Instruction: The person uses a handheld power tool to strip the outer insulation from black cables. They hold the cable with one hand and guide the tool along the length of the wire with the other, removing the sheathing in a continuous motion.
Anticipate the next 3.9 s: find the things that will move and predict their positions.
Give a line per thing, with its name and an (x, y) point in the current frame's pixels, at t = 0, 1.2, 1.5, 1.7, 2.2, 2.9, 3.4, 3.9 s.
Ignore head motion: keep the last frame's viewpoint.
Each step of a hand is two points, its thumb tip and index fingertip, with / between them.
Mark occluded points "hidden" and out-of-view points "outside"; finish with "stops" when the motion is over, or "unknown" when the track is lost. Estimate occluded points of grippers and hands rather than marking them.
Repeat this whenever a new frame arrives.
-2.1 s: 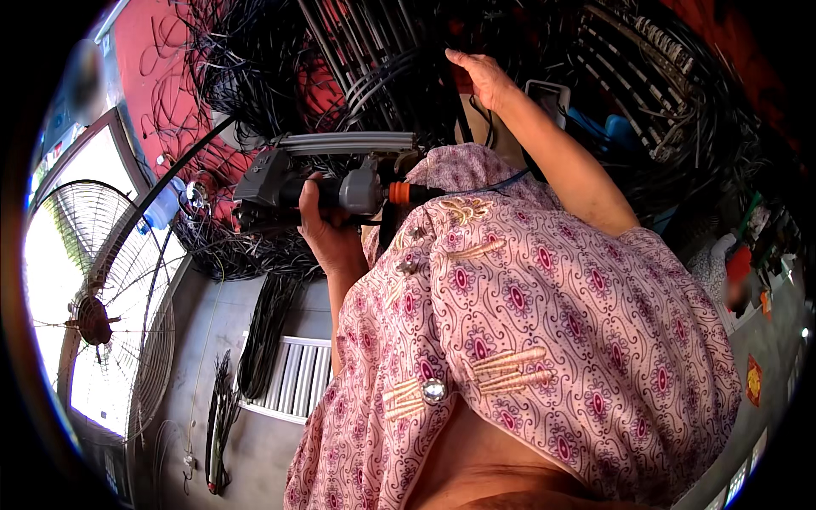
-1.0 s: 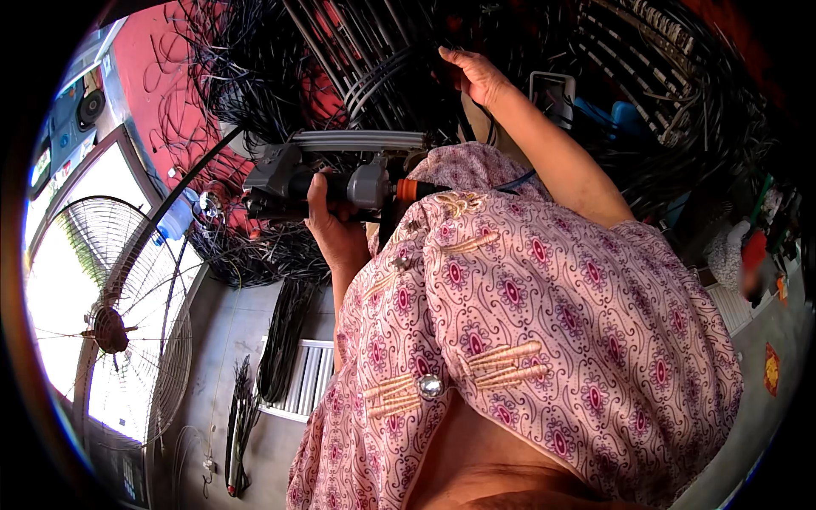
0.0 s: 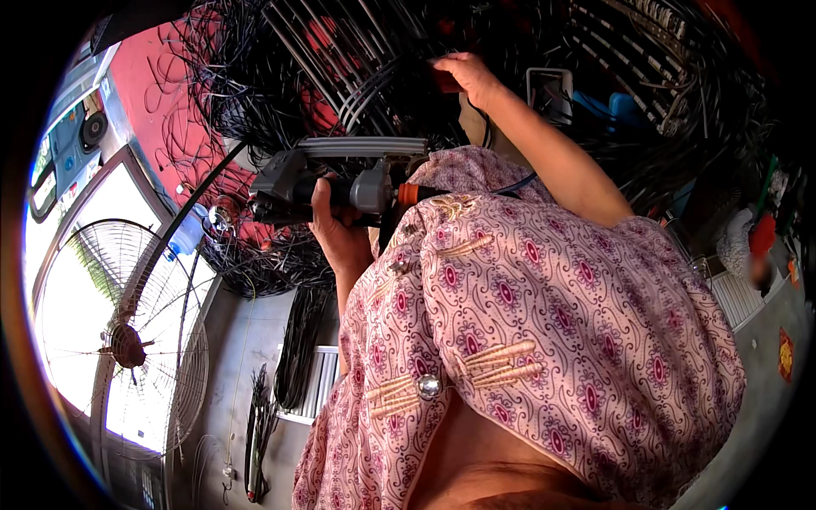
gray pneumatic staple gun: (331, 184) (542, 71) (534, 86) (524, 85) (480, 95) (553, 81) (512, 96) (488, 100)
bundle of black plastic strips: (418, 62) (404, 72) (409, 67) (406, 57) (399, 55) (394, 61) (399, 59) (402, 59)
left hand: (318, 185)/(330, 180) (416, 76)/(401, 72) (417, 81)/(402, 70) (420, 75)/(399, 66) (420, 64)/(418, 74) (422, 75)/(417, 79) (428, 71)/(412, 83) (430, 73)/(413, 82)
right hand: (435, 59)/(430, 64) (547, 114)/(562, 65) (541, 130)/(549, 94) (535, 129)/(540, 92) (509, 133)/(506, 93) (550, 142)/(554, 106) (507, 135)/(513, 119) (501, 126)/(497, 93)

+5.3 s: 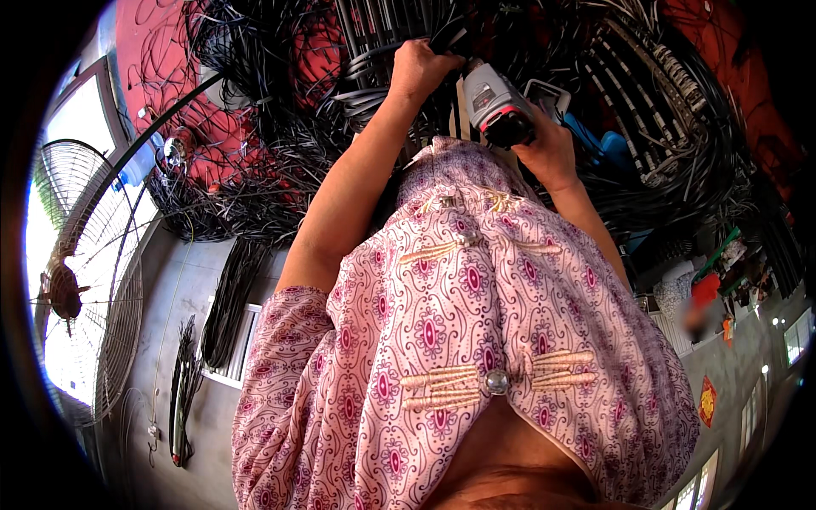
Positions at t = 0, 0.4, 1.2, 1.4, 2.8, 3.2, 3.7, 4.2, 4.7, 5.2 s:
gray pneumatic staple gun: (497, 105) (496, 106) (491, 105) (494, 104) (570, 124) (566, 122) (530, 112) (512, 107) (510, 102) (535, 89)
bundle of black plastic strips: (437, 40) (439, 41) (443, 41) (443, 40) (405, 60) (430, 50) (438, 51) stops
left hand: (459, 61)/(441, 60) (463, 64)/(440, 63) (463, 63)/(442, 59) (463, 61)/(441, 59) (412, 36)/(421, 43) (447, 61)/(442, 69) (448, 63)/(436, 57) (454, 63)/(432, 51) (454, 61)/(438, 51) (444, 58)/(431, 55)
right hand: (501, 133)/(516, 97) (501, 133)/(519, 99) (503, 132)/(515, 107) (506, 132)/(519, 108) (552, 144)/(560, 142) (548, 144)/(556, 140) (530, 146)/(537, 118) (514, 140)/(526, 102) (511, 131)/(525, 97) (528, 121)/(538, 111)

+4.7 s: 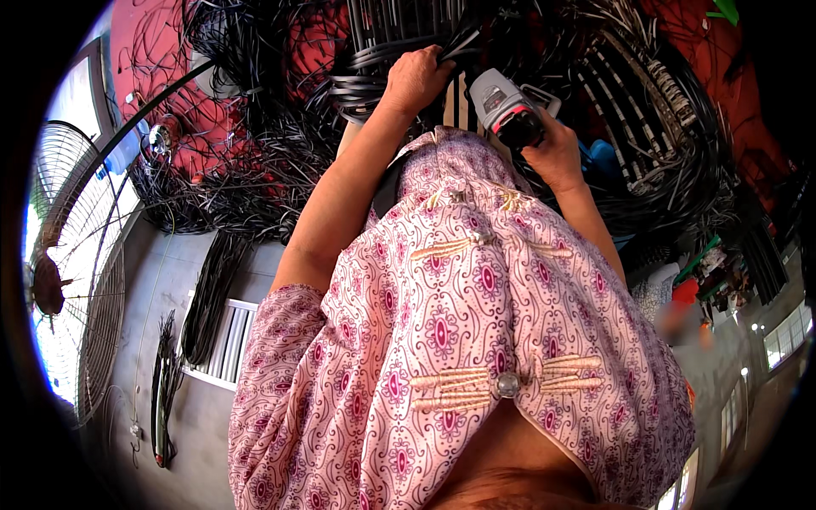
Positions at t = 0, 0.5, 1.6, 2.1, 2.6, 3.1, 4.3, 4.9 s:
gray pneumatic staple gun: (507, 108) (533, 96) (562, 134) (559, 139) (518, 120) (489, 119) (571, 145) (563, 134)
bundle of black plastic strips: (444, 52) (443, 56) (433, 107) (438, 62) (430, 47) (431, 50) (291, 62) (202, 84)
left hand: (454, 63)/(438, 52) (444, 59)/(430, 55) (455, 82)/(454, 86) (457, 75)/(459, 71) (440, 61)/(425, 44) (440, 65)/(425, 46) (301, 47)/(297, 44) (252, 73)/(242, 60)
right hand: (506, 137)/(523, 104) (524, 128)/(534, 119) (543, 156)/(548, 154) (538, 160)/(544, 157) (505, 154)/(512, 140) (487, 151)/(500, 121) (553, 162)/(558, 167) (544, 147)/(548, 158)

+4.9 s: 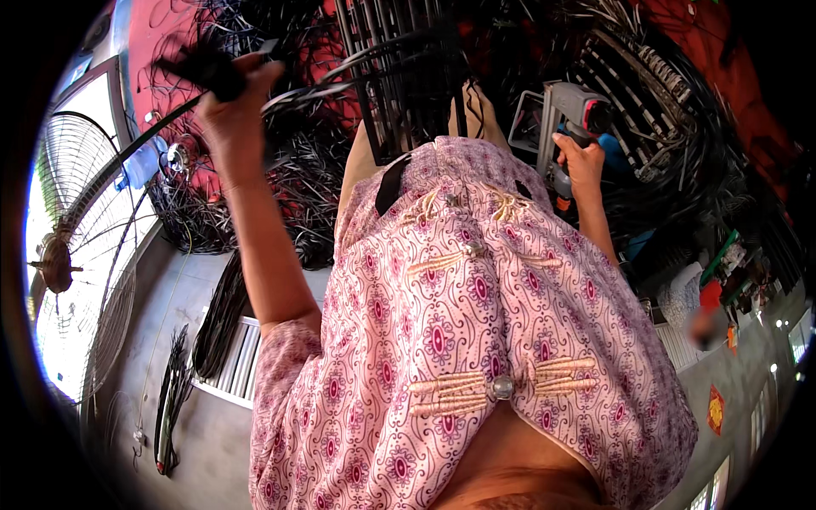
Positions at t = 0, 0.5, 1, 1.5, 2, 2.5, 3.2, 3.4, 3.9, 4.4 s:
gray pneumatic staple gun: (573, 122) (506, 106) (501, 106) (495, 103) (546, 116) (524, 122) (487, 120) (487, 119) (484, 120) (472, 118)
bundle of black plastic strips: (223, 76) (327, 104) (339, 111) (345, 105) (365, 86) (427, 58) stops
left hand: (271, 67)/(261, 56) (366, 110)/(369, 106) (375, 116)/(379, 114) (381, 113)/(385, 110) (394, 99)/(401, 99) (436, 72)/(427, 77) (436, 73)/(425, 85) (437, 74)/(426, 83) (442, 75)/(430, 84) (435, 70)/(425, 83)
right hand: (556, 137)/(561, 148) (506, 135)/(513, 113) (506, 132)/(515, 105) (512, 133)/(512, 101) (528, 138)/(537, 134) (514, 151)/(522, 133) (491, 141)/(500, 110) (491, 140)/(500, 110) (491, 138)/(503, 112) (488, 140)/(495, 111)

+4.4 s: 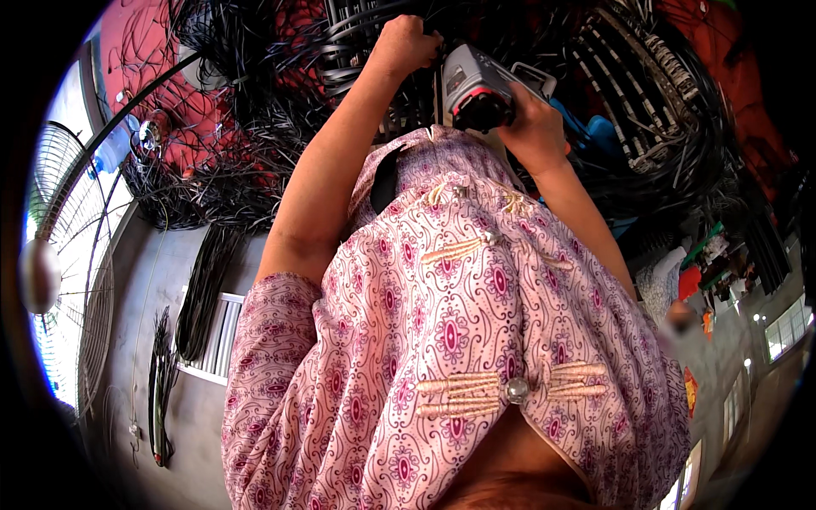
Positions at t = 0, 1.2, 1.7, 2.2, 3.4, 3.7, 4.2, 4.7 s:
gray pneumatic staple gun: (479, 89) (598, 145) (606, 152) (593, 124) (493, 92) (491, 91) (487, 83) (570, 96)
bundle of black plastic strips: (432, 27) (89, 223) (430, 82) (422, 37) (427, 33) (427, 31) (428, 31) (352, 26)
right hand: (495, 114)/(506, 85) (585, 156)/(586, 165) (587, 164)/(590, 167) (569, 140)/(575, 141) (495, 118)/(510, 85) (502, 113)/(506, 90) (496, 107)/(504, 90) (552, 115)/(560, 116)

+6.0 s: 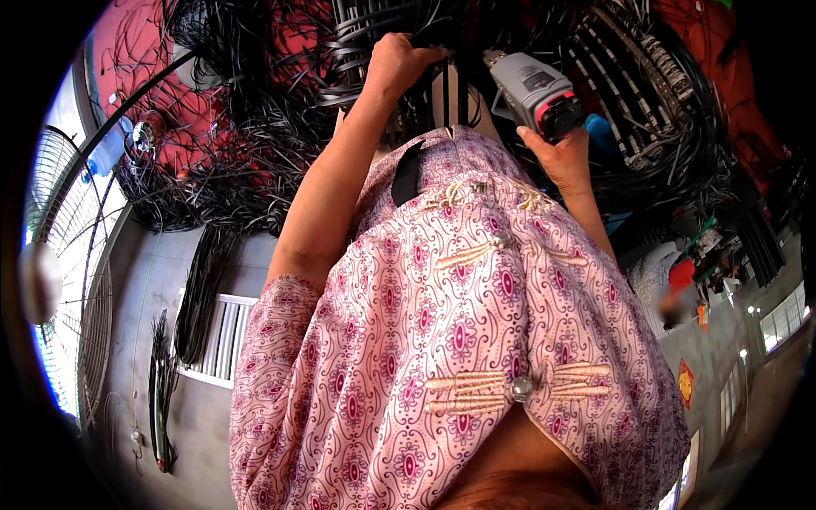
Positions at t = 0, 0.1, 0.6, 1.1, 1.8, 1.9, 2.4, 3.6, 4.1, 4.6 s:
gray pneumatic staple gun: (535, 94) (527, 98) (503, 102) (499, 102) (493, 101) (493, 97) (573, 103) (559, 94) (546, 94) (510, 98)
bundle of black plastic strips: (423, 37) (424, 38) (426, 40) (430, 43) (431, 42) (432, 40) (327, 31) (383, 28) (441, 28) (433, 29)
left hand: (441, 54)/(420, 55) (443, 57)/(420, 56) (444, 58)/(425, 58) (446, 60)/(425, 56) (447, 60)/(428, 53) (447, 57)/(428, 56) (347, 23)/(375, 40) (417, 33)/(415, 31) (452, 49)/(442, 39) (443, 43)/(430, 38)
right hand: (521, 132)/(530, 120) (516, 137)/(526, 117) (510, 139)/(520, 100) (506, 136)/(518, 93) (500, 128)/(514, 100) (502, 124)/(514, 100) (553, 121)/(558, 128) (536, 118)/(542, 119) (529, 123)/(535, 121) (511, 130)/(517, 100)

